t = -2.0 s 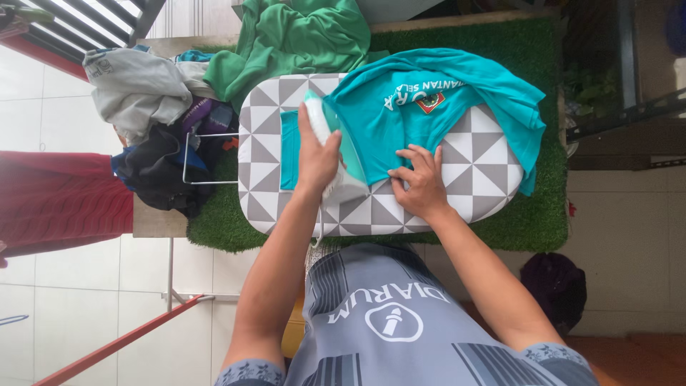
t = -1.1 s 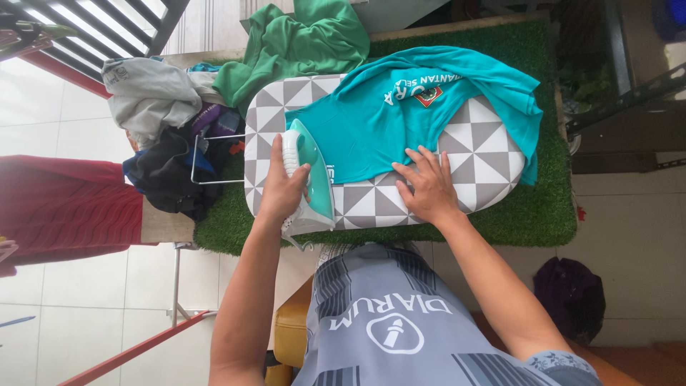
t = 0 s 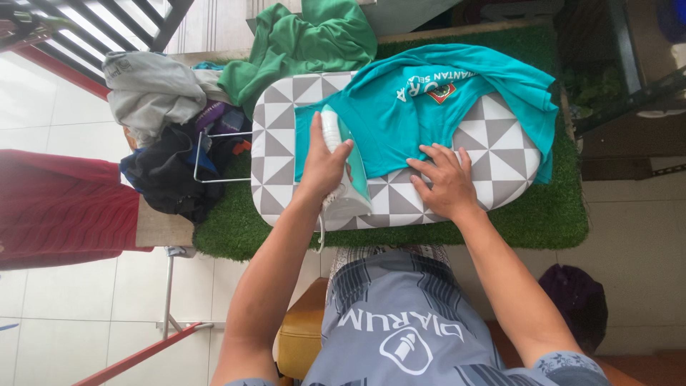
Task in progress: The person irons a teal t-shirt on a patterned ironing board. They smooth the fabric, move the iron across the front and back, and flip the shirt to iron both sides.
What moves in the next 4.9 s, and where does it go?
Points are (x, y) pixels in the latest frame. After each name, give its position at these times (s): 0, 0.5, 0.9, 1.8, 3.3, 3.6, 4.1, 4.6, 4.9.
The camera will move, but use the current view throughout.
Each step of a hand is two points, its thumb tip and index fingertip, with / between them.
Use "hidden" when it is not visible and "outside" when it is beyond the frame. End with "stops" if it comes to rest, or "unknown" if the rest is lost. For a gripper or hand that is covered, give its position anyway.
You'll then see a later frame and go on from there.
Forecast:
teal and white iron: (342, 172) (353, 160) (362, 165) (348, 143) (297, 158) (308, 153) (313, 141) (322, 146) (326, 145)
left hand: (351, 136)/(314, 102) (361, 133)/(323, 105) (369, 138)/(331, 109) (358, 112)/(340, 86) (304, 147)/(311, 146) (314, 141)/(320, 142) (313, 135)/(317, 139) (328, 137)/(336, 139) (331, 137)/(336, 140)
right hand: (413, 179)/(408, 161) (414, 182)/(412, 154) (415, 184)/(414, 156) (414, 182)/(413, 159) (387, 163)/(382, 135) stops

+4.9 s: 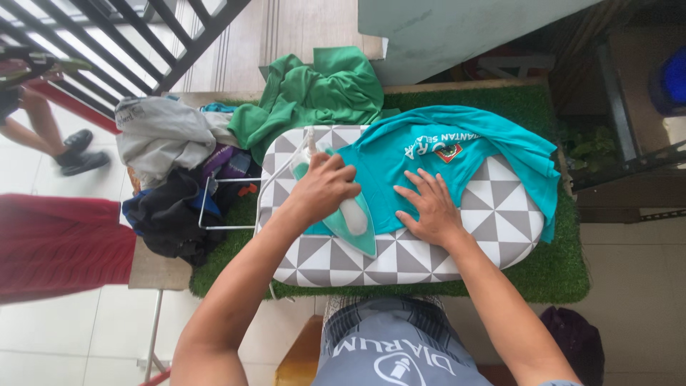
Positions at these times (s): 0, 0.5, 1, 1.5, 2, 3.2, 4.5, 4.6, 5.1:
left hand: (345, 194)/(350, 197) (347, 195)/(351, 197) (348, 193)/(349, 197) (343, 184)/(345, 187) (352, 182)/(354, 186) (347, 186)/(350, 191) (344, 183)/(349, 187) (345, 176)/(348, 179) (344, 181)/(348, 185)

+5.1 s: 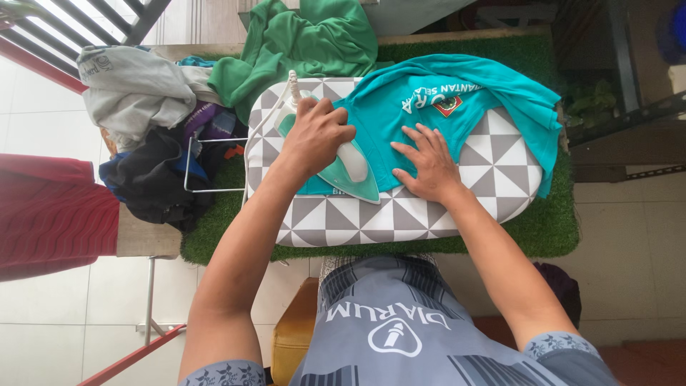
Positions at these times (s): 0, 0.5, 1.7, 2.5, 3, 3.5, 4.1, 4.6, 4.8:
teal and white iron: (333, 151) (334, 148) (328, 139) (335, 156) (341, 156) (336, 151) (340, 137) (344, 151) (340, 144)
left hand: (338, 136)/(343, 141) (339, 135)/(343, 140) (336, 128)/(341, 132) (344, 147)/(347, 151) (345, 140)/(352, 145) (347, 135)/(350, 138) (349, 124)/(353, 128) (355, 140)/(357, 144) (348, 130)/(351, 135)

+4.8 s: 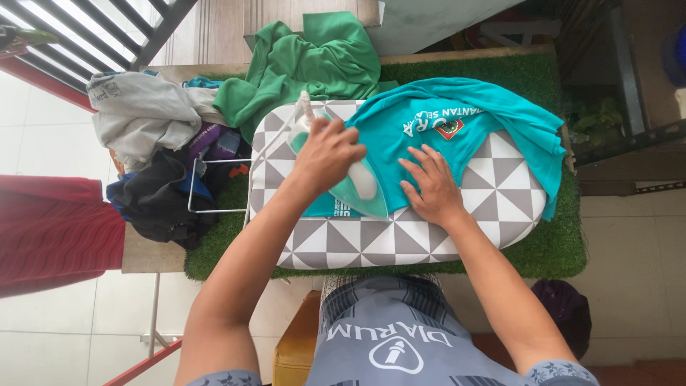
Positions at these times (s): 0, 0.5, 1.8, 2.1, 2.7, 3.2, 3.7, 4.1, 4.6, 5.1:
teal and white iron: (343, 169) (345, 160) (343, 160) (346, 161) (345, 164) (344, 167) (327, 161) (304, 177) (257, 220) (316, 202)
left hand: (351, 156)/(354, 160) (352, 151)/(359, 153) (352, 146)/(357, 148) (351, 150)/(356, 154) (349, 152)/(356, 155) (351, 157)/(356, 160) (328, 146)/(334, 148) (302, 169)/(310, 170) (243, 213)/(242, 197) (308, 194)/(314, 185)
right hand: (403, 185)/(402, 162) (406, 185)/(403, 161) (412, 178)/(409, 151) (414, 178)/(410, 152) (415, 179)/(411, 152) (414, 179)/(411, 151) (414, 178)/(411, 151) (417, 179)/(413, 152) (406, 190)/(401, 176) (399, 219)/(395, 198)

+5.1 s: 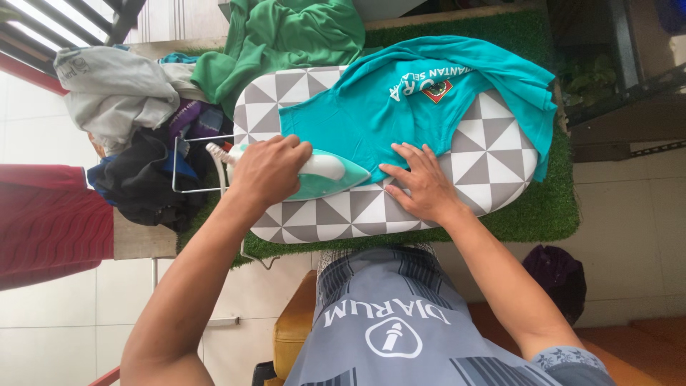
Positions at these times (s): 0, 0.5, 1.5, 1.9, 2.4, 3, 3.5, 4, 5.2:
teal and white iron: (300, 175) (302, 166) (304, 175) (306, 176) (303, 173) (303, 183) (346, 165) (345, 152) (307, 175)
left hand: (292, 167)/(298, 157) (298, 156)/(301, 146) (294, 158)/(292, 152) (297, 155)/(294, 151) (294, 152)/(293, 146) (314, 161)/(289, 120) (349, 123)/(318, 95) (350, 115)/(344, 94) (300, 126)/(294, 104)
right hand: (388, 190)/(382, 168) (391, 187)/(389, 165) (393, 186)/(392, 166) (394, 186)/(393, 166) (395, 186)/(392, 167) (395, 185)/(394, 166) (396, 185)/(395, 166) (413, 179)/(407, 155) (414, 177)/(408, 151)

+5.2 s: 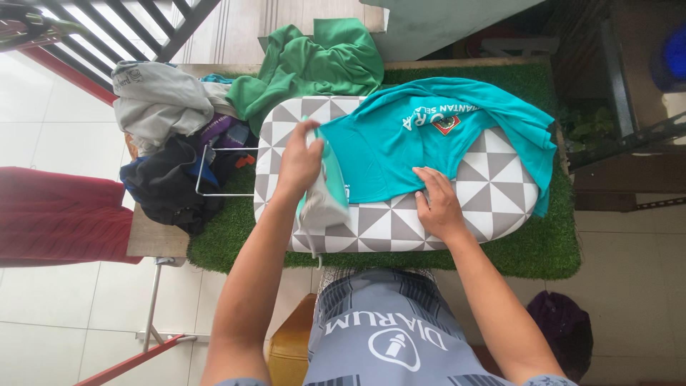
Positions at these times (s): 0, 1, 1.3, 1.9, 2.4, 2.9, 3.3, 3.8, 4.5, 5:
teal and white iron: (322, 182) (317, 199) (350, 176) (352, 157) (346, 153) (353, 157) (359, 181) (329, 205) (193, 119) (219, 141)
left hand: (320, 138)/(316, 119) (325, 172)/(323, 155) (358, 136)/(352, 116) (356, 115)/(347, 101) (348, 111)/(338, 96) (354, 117)/(346, 102) (366, 153)/(357, 133) (340, 180)/(340, 153) (189, 139)/(159, 127) (212, 156)/(187, 144)

